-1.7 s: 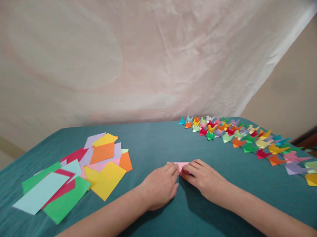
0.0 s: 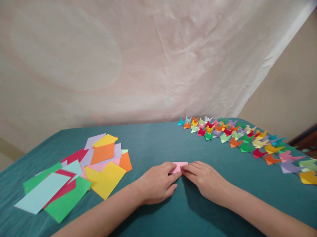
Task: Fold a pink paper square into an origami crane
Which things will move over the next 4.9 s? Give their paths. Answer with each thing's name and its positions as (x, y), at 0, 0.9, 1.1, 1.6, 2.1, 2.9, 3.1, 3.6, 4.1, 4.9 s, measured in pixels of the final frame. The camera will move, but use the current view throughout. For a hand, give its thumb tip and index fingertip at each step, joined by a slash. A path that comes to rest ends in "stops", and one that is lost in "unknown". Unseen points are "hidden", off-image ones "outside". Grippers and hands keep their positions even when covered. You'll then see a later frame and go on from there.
pink origami paper: (178, 167) (176, 169) (176, 169) (175, 168) (174, 168) (177, 167) (173, 162) (170, 163) (172, 162) (171, 161)
left hand: (177, 188)/(183, 175) (176, 190)/(169, 179) (175, 189)/(171, 176) (175, 190)/(170, 180) (172, 183)/(168, 180) (171, 168)/(169, 158) (170, 164)/(169, 165) (166, 158)/(167, 165) (168, 161)/(167, 167) (168, 159)/(169, 149)
right hand: (188, 177)/(181, 174) (187, 178)/(181, 175) (187, 176)/(182, 175) (190, 169)/(178, 164) (177, 170)/(176, 164) (177, 162)/(178, 165) (175, 159)/(178, 164) (174, 163)/(176, 168) (177, 157)/(178, 163) (180, 152)/(182, 163)

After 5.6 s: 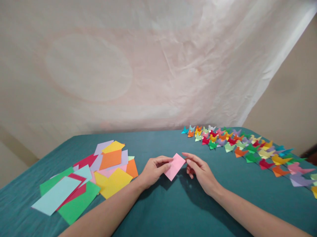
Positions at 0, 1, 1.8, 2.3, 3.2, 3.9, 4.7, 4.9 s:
left hand: (172, 165)/(175, 161) (172, 167)/(175, 162) (174, 170)/(177, 167) (172, 164)/(170, 166) (173, 166)/(177, 164) (175, 170)/(176, 165) (175, 172)/(176, 170) (175, 170)/(176, 171)
right hand: (188, 160)/(183, 156) (184, 167)/(182, 165) (183, 166)/(181, 166) (182, 167)/(179, 168) (182, 167)/(179, 167) (183, 168)/(180, 166) (182, 169)/(180, 171) (181, 169)/(179, 173)

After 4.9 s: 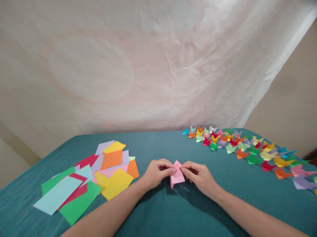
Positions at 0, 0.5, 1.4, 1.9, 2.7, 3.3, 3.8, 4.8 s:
left hand: (176, 171)/(177, 172) (173, 166)/(173, 167) (174, 166)/(173, 164) (176, 168)/(174, 166) (178, 170)/(177, 172) stops

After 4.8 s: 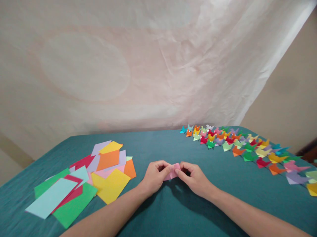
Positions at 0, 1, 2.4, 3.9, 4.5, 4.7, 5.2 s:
left hand: (174, 167)/(174, 172) (174, 169)/(175, 173) (177, 175)/(180, 162) (176, 173)/(180, 166) (178, 175)/(178, 169) (175, 171)/(177, 171) (174, 172)/(174, 173)
right hand: (177, 170)/(180, 177) (178, 170)/(178, 172) (181, 164)/(179, 167) (179, 167)/(175, 167) (180, 167)/(175, 165) (179, 168)/(175, 167) (179, 168)/(175, 170)

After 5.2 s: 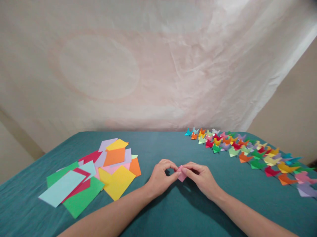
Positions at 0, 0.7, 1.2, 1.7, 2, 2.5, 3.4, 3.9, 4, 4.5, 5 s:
pink origami paper: (182, 174) (180, 178) stops
right hand: (184, 169)/(180, 171) (183, 171)/(180, 171) (182, 173)/(179, 174) (183, 175)/(180, 178) (183, 176)/(178, 180) (186, 177)/(178, 178) (185, 176)/(179, 179) (189, 182)/(180, 180) (189, 183)/(180, 179) (189, 187)/(179, 181) (199, 196)/(179, 183)

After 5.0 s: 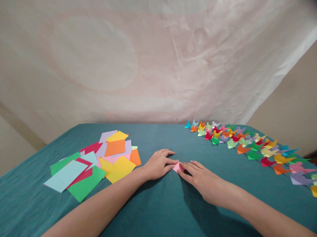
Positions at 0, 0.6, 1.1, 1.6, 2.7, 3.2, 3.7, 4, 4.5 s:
left hand: (175, 167)/(180, 163) (175, 168)/(180, 163) (174, 179)/(181, 169) (174, 179)/(175, 178) (177, 178)/(182, 171) (175, 183)/(179, 174) (174, 185)/(179, 174) (173, 178)/(174, 178) (174, 173)/(178, 168)
right hand: (196, 184)/(177, 172) (205, 185)/(179, 177) (203, 184)/(179, 177) (203, 186)/(179, 178) (187, 168)/(175, 163) (195, 170)/(178, 166) (193, 163)/(180, 162) (181, 163)/(178, 155) (183, 165)/(179, 157)

